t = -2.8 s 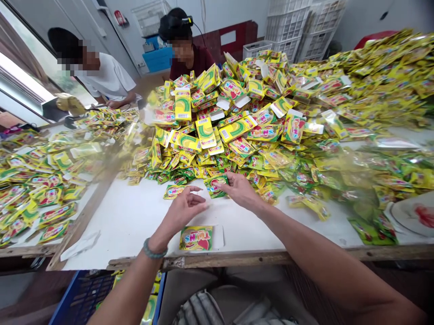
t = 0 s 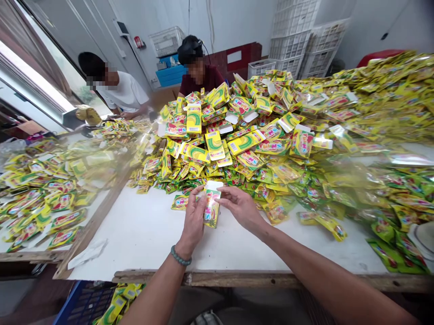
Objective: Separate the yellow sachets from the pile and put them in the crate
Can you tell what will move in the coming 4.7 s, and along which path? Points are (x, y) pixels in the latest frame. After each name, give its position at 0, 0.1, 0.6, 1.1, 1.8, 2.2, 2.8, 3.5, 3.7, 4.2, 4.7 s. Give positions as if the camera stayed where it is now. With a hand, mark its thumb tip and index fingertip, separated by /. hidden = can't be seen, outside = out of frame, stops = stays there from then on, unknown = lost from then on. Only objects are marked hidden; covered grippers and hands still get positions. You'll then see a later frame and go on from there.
yellow printed carton: (212, 208) (213, 212) (215, 219) (214, 217) (199, 230) hidden hidden hidden hidden hidden hidden
yellow printed carton: (180, 202) (180, 202) (180, 202) (180, 202) (180, 202) (180, 202) (180, 202) (180, 202) (180, 202) (180, 202) (199, 222)
bunch of green and yellow sachets: hidden hidden hidden hidden hidden (236, 199) (243, 191) (226, 197) (226, 196) (222, 202) (228, 200)
right hand: (217, 198)/(217, 192) (218, 198)/(218, 200) (219, 201)/(220, 207) (222, 203)/(217, 203) (207, 220)/(201, 222) (247, 197)/(240, 197) (251, 182)/(244, 174) (234, 192)/(231, 189) (233, 192)/(234, 189) (223, 197)/(230, 204) (226, 196)/(233, 202)

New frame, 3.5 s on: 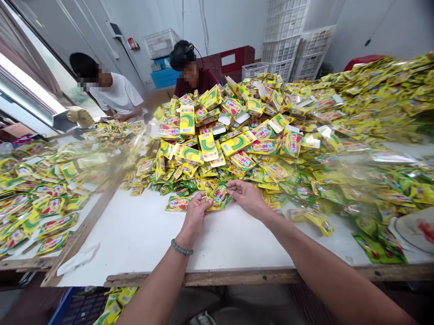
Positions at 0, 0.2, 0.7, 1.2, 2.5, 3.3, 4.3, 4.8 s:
yellow printed carton: (178, 204) (178, 204) (178, 204) (193, 222) (211, 220) (214, 224) (210, 220) (214, 207)
bunch of green and yellow sachets: (219, 196) (219, 196) (215, 201) (220, 199) (225, 198) (223, 202) (214, 204) hidden
left hand: (217, 199)/(210, 192) (212, 196)/(209, 192) (211, 200)/(206, 194) (192, 224)/(183, 213) (217, 210)/(218, 209) (222, 213)/(220, 209) (216, 208)/(214, 202) (217, 205)/(212, 194)
right hand: (226, 191)/(224, 188) (226, 191)/(226, 188) (216, 197)/(222, 203) (218, 195)/(226, 201) (226, 192)/(224, 193) (222, 196)/(220, 191) (215, 201)/(213, 205) (214, 199)/(213, 201)

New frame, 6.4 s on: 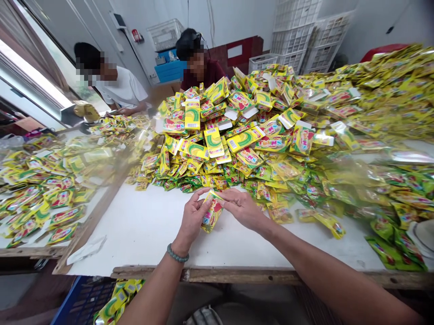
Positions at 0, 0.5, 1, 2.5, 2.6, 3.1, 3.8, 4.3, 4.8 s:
yellow printed carton: (212, 212) (189, 227) hidden hidden hidden hidden hidden hidden hidden
bunch of green and yellow sachets: hidden hidden (228, 201) (228, 199) (229, 198) (229, 195) (226, 196) (229, 185) (245, 177)
left hand: (213, 201)/(210, 190) (194, 220)/(192, 205) unknown
right hand: (219, 201)/(210, 200) (222, 195)/(218, 193) (226, 202)/(229, 193) (228, 198)/(226, 189) (229, 198)/(226, 188) (226, 189)/(225, 188) (228, 189)/(229, 182) (234, 176)/(237, 181) (238, 175)/(240, 178)

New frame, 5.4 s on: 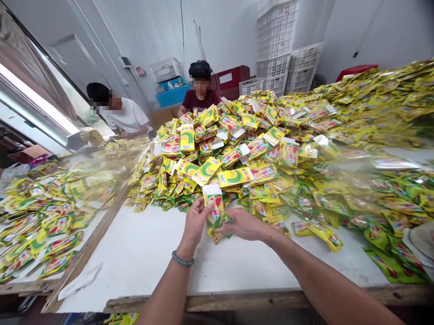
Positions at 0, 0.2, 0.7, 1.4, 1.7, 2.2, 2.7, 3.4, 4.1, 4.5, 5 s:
yellow printed carton: (215, 207) (214, 211) (227, 225) (225, 226) (223, 227) (213, 228) (208, 236) (213, 229) (199, 230) (201, 233) (213, 228)
bunch of green and yellow sachets: (220, 229) (234, 203) (237, 203) (229, 204) (230, 205) (226, 207) (228, 213) hidden hidden hidden hidden
left hand: (214, 202)/(212, 196) (212, 204)/(213, 198) (222, 215)/(225, 211) (224, 213)/(225, 206) (226, 215)/(226, 208) (219, 213)/(218, 207) (221, 220)/(223, 212) (225, 213)/(225, 203) (217, 208)/(214, 203) (217, 207)/(211, 204) (217, 209)/(217, 203)
right hand: (220, 226)/(228, 229) (226, 203)/(227, 206) (232, 204)/(238, 207) (224, 197)/(231, 198) (224, 197)/(231, 201) (227, 207)/(228, 200) (231, 215)/(231, 211) (218, 211)/(221, 216) (220, 205)/(216, 200) (216, 208)/(211, 208) (223, 211)/(217, 208)

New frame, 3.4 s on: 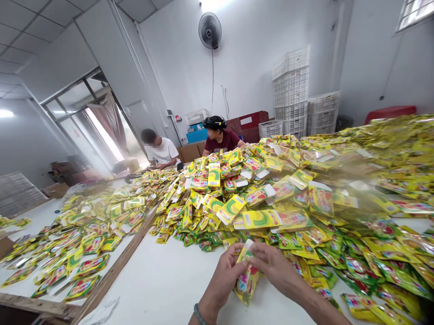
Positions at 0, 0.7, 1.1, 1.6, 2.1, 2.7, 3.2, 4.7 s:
yellow printed carton: (247, 275) (241, 272) (242, 277) (242, 275) (240, 273) (206, 287) hidden hidden
left hand: (251, 260)/(251, 249) (243, 252)/(239, 247) (242, 251)/(235, 247) (243, 255)/(241, 247) (239, 251)/(238, 241) (214, 269)/(215, 263) (204, 285)/(198, 297) (248, 265)/(243, 258)
right hand: (243, 257)/(246, 263) (245, 249)/(240, 243) (242, 253)/(235, 251) (249, 257)/(242, 253) (246, 259)/(236, 250) (256, 245)/(251, 245) (252, 255)/(244, 253) (250, 255)/(249, 261)

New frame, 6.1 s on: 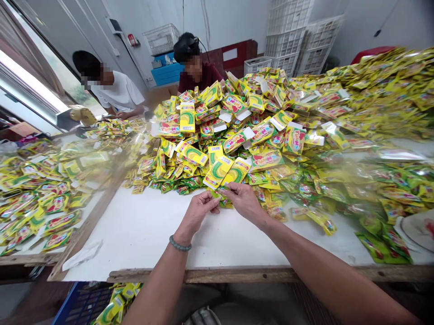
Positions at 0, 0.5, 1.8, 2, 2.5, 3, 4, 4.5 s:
yellow printed carton: (218, 172) (218, 172) (218, 172) (218, 172) (218, 172) (218, 172) (218, 186) (212, 193)
bunch of green and yellow sachets: (219, 197) (223, 195) (219, 199) (221, 201) (216, 196) (209, 197) (211, 195) (241, 175)
left hand: (222, 198)/(217, 203) (227, 196)/(222, 207) (221, 194)/(221, 198) (224, 197)/(224, 196) (223, 197)/(218, 190) (217, 195)/(211, 190) (224, 197)/(214, 190) (218, 196)/(201, 186)

